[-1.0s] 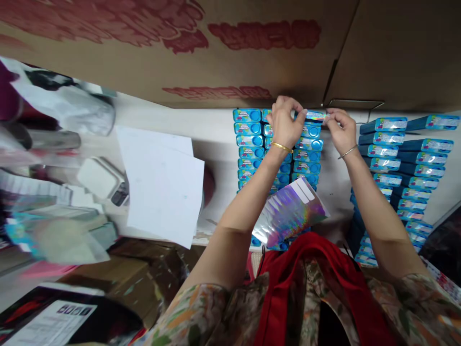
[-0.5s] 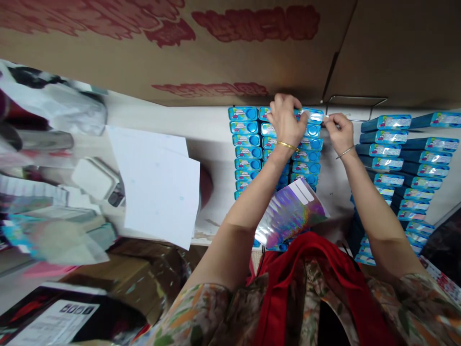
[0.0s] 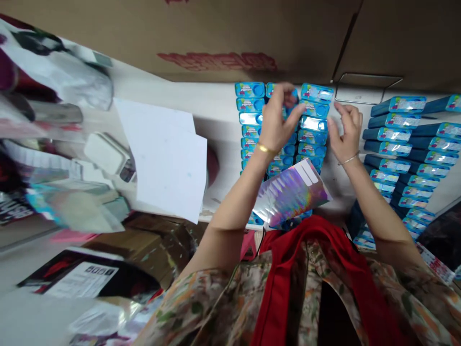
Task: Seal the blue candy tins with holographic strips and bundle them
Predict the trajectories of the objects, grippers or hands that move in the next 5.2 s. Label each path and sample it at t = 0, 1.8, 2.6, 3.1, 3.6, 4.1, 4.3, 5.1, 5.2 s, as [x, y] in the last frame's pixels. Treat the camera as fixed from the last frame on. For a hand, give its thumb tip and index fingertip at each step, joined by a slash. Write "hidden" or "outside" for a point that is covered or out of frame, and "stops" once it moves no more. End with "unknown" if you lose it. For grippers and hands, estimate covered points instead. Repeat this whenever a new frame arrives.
holographic strip: hidden hidden hidden hidden hidden [309, 162] [317, 142] [317, 125] [317, 124]
left hand: [306, 112]/[298, 98] [311, 104]/[305, 111] [306, 107]/[299, 98] [297, 163]/[299, 158] [304, 189]/[303, 188] [300, 149]/[294, 156] [306, 133]/[303, 141] [314, 121]/[305, 106] [314, 119]/[305, 106]
right hand: [324, 121]/[323, 111] [334, 113]/[333, 122] [333, 114]/[332, 120] [308, 156]/[309, 159] [307, 155]/[306, 157] [323, 161]/[320, 164] [331, 141]/[328, 149] [328, 137]/[324, 128] [330, 138]/[326, 127]

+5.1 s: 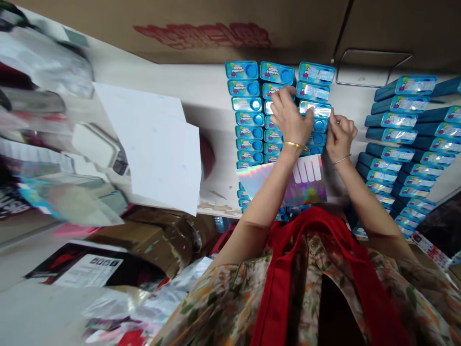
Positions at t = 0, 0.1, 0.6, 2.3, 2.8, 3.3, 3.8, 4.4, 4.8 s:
holographic sticker sheet: [284, 182] [284, 182] [285, 185] [283, 191] [283, 191] [290, 192] [286, 199] [287, 195] [287, 195]
holographic strip: hidden hidden hidden hidden hidden hidden [276, 207] [316, 139] [315, 137]
left hand: [313, 107]/[303, 89] [313, 104]/[304, 89] [285, 162]/[289, 158] [311, 119]/[295, 109] [291, 145]/[287, 137] [286, 172]/[292, 170] [272, 195]/[268, 195] [309, 130]/[302, 136] [314, 130]/[304, 124]
right hand: [329, 124]/[324, 114] [330, 125]/[326, 114] [292, 158]/[294, 161] [328, 123]/[326, 123] [316, 147]/[315, 138] [291, 163]/[295, 166] [301, 188]/[294, 173] [331, 138]/[330, 145] [328, 135]/[326, 131]

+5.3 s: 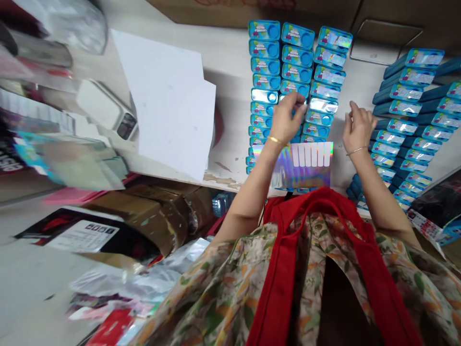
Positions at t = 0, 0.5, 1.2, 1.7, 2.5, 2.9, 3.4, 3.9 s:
holographic sticker sheet: [293, 165] [297, 171] [294, 174] stops
holographic strip: hidden hidden [297, 155] [324, 118] stops
holographic strip: hidden hidden hidden hidden hidden hidden [284, 180] [320, 137]
left hand: [308, 108]/[306, 102] [291, 149]/[295, 149] [288, 142]/[285, 145] [316, 112]/[315, 113] [292, 130]/[295, 130] [285, 153]/[290, 152] [278, 174]/[275, 176] [312, 130]/[306, 135]
right hand: [342, 118]/[340, 108] [298, 143]/[300, 147] [310, 157]/[308, 156] [337, 117]/[334, 125] [305, 145]/[306, 138] [294, 151]/[296, 152] [296, 154]/[293, 150] [330, 135]/[329, 143]

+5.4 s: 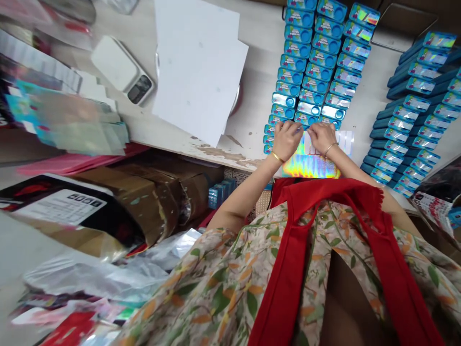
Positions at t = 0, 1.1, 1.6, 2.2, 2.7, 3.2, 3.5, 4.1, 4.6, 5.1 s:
holographic strip: hidden [337, 114] [336, 116] [335, 114] [331, 123] stops
holographic strip: hidden hidden hidden hidden hidden hidden [289, 163] [333, 126] [332, 126] [327, 134]
left hand: [302, 134]/[305, 133] [330, 108]/[323, 115] [332, 111]/[326, 113] [333, 108]/[323, 100] [292, 139]/[290, 138] [293, 142]/[296, 142] [290, 161]/[287, 162] [323, 121]/[319, 126] [328, 119]/[322, 117] [304, 127]/[302, 123]
right hand: [308, 128]/[308, 135] [346, 111]/[344, 123] [344, 112]/[339, 121] [343, 117]/[339, 120] [299, 137]/[300, 140] [300, 133]/[302, 138] [299, 135]/[300, 134] [341, 124]/[340, 136] [339, 127]/[338, 131] [343, 119]/[340, 123]

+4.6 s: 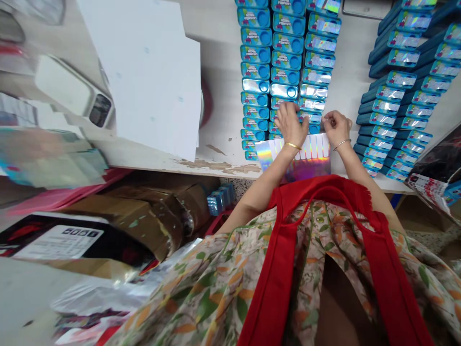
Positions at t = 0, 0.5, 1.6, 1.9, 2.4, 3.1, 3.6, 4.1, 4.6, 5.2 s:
holographic sticker sheet: [294, 158] [294, 158] [304, 156] [310, 167] [310, 167] [310, 167] [307, 168] [307, 161] [286, 123] [280, 124]
holographic strip: [313, 117] [309, 128] [309, 128] [309, 128] [309, 128] [309, 128] [309, 128] hidden hidden hidden
holographic strip: hidden hidden [272, 165] [273, 146] [313, 128] [311, 129] [309, 140] hidden hidden hidden
holographic strip: hidden hidden hidden hidden hidden hidden hidden hidden [257, 156] [309, 161]
left hand: [309, 111]/[302, 109] [283, 123]/[281, 119] [266, 164]/[263, 164] [263, 143]/[260, 142] [306, 122]/[301, 126] [307, 123]/[301, 116] [307, 153]/[308, 153] [295, 144]/[295, 142] [247, 156]/[245, 157] [311, 159]/[302, 162]
right hand: [322, 116]/[322, 120] [323, 109]/[322, 113] [278, 135]/[281, 134] [284, 150]/[286, 151] [324, 127]/[324, 135] [320, 130]/[318, 134] [311, 153]/[312, 157] unknown

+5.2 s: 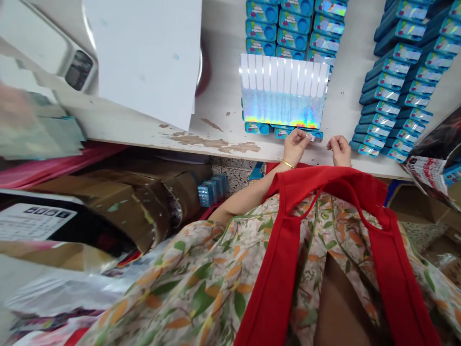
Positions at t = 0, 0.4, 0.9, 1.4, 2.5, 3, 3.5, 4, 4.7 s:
holographic sticker sheet: [283, 92] [283, 92] [283, 92] [283, 92] [255, 81] [247, 101] [260, 112] [255, 113] [253, 113]
left hand: [314, 135]/[304, 138] [311, 133]/[306, 139] [310, 134]/[305, 136] [307, 132]/[300, 129] [263, 103]/[255, 113] [215, 24]/[208, 56] [224, 61]/[203, 59] [271, 72]/[263, 76] [280, 71]/[279, 79]
right hand: [333, 136]/[330, 143] [326, 135]/[326, 142] [323, 133]/[325, 139] [328, 132]/[326, 126] [284, 131]/[287, 72] [211, 57]/[253, 97] [271, 80]/[283, 82] [275, 64]/[287, 80] [268, 56]/[281, 76]

